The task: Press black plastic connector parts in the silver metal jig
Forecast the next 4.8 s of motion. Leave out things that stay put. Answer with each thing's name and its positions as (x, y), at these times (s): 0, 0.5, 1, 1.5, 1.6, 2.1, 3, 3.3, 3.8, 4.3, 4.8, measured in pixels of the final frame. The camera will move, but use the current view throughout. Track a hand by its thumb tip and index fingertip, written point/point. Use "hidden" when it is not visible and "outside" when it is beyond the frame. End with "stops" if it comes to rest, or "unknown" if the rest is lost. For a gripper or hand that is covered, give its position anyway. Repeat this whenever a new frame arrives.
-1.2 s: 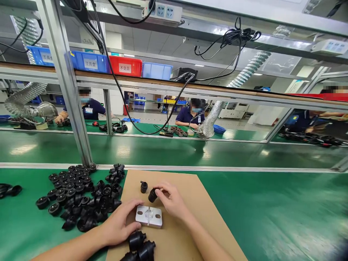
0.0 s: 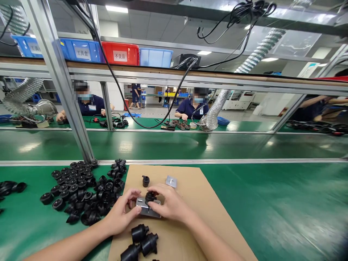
small square silver press block: (171, 182) (171, 184) (166, 188) (154, 195) (150, 198) (150, 201) (151, 202) (151, 202) (151, 201) (150, 204) (151, 199)
black plastic connector part: (151, 197) (149, 204) (149, 204) (149, 204) hidden hidden hidden hidden hidden hidden hidden
left hand: (141, 206)/(141, 195) (137, 213)/(142, 197) (138, 213)/(142, 197) (138, 214)/(143, 198) (138, 214)/(143, 197) stops
right hand: (150, 204)/(146, 192) (173, 195)/(168, 177) (166, 199)/(166, 178) (156, 205)/(152, 179) (154, 210)/(148, 185) (154, 219)/(145, 188) (150, 222)/(145, 183) (152, 222)/(145, 185) (150, 225)/(145, 184) (150, 225)/(142, 193) (148, 214)/(145, 185)

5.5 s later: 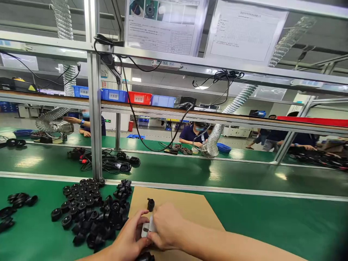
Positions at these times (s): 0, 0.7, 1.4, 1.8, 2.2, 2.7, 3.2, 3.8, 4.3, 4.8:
silver slotted metal jig base: (151, 232) (150, 238) (158, 232) (155, 231) (156, 233) (156, 237) (157, 238) (156, 237) (155, 230) (153, 232)
small square silver press block: (153, 224) hidden hidden (158, 227) (157, 232) hidden hidden (164, 211) (174, 215) (174, 215)
left hand: (151, 244)/(150, 213) (150, 246)/(156, 221) (154, 238)/(153, 213) (156, 239)/(151, 213) (155, 240)/(153, 212) (153, 239)/(150, 207) (154, 243)/(154, 208) (142, 220)/(145, 213) (143, 231)/(151, 237) (141, 221)/(146, 223)
right hand: (150, 237)/(160, 226) (156, 251)/(150, 233) (162, 226)/(159, 225) (157, 239)/(158, 222) (162, 233)/(152, 224) (160, 233)/(152, 223) (160, 233)/(155, 235) (164, 222)/(159, 204) (154, 231)/(150, 224) (153, 230)/(151, 221)

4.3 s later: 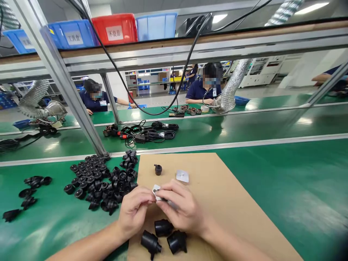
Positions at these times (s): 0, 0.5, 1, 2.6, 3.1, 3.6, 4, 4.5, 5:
black plastic connector part: (162, 196) (162, 192) (182, 186) hidden hidden hidden hidden hidden hidden
black plastic connector part: (158, 170) (158, 170) (158, 170) (158, 170) (158, 170) (158, 170) (158, 170) (164, 179) (160, 190)
left hand: (149, 199)/(157, 204) (146, 189)/(151, 190) (148, 189)/(153, 187) unknown
right hand: (160, 199)/(155, 194) (160, 195)/(157, 187) (176, 192)/(172, 187) unknown

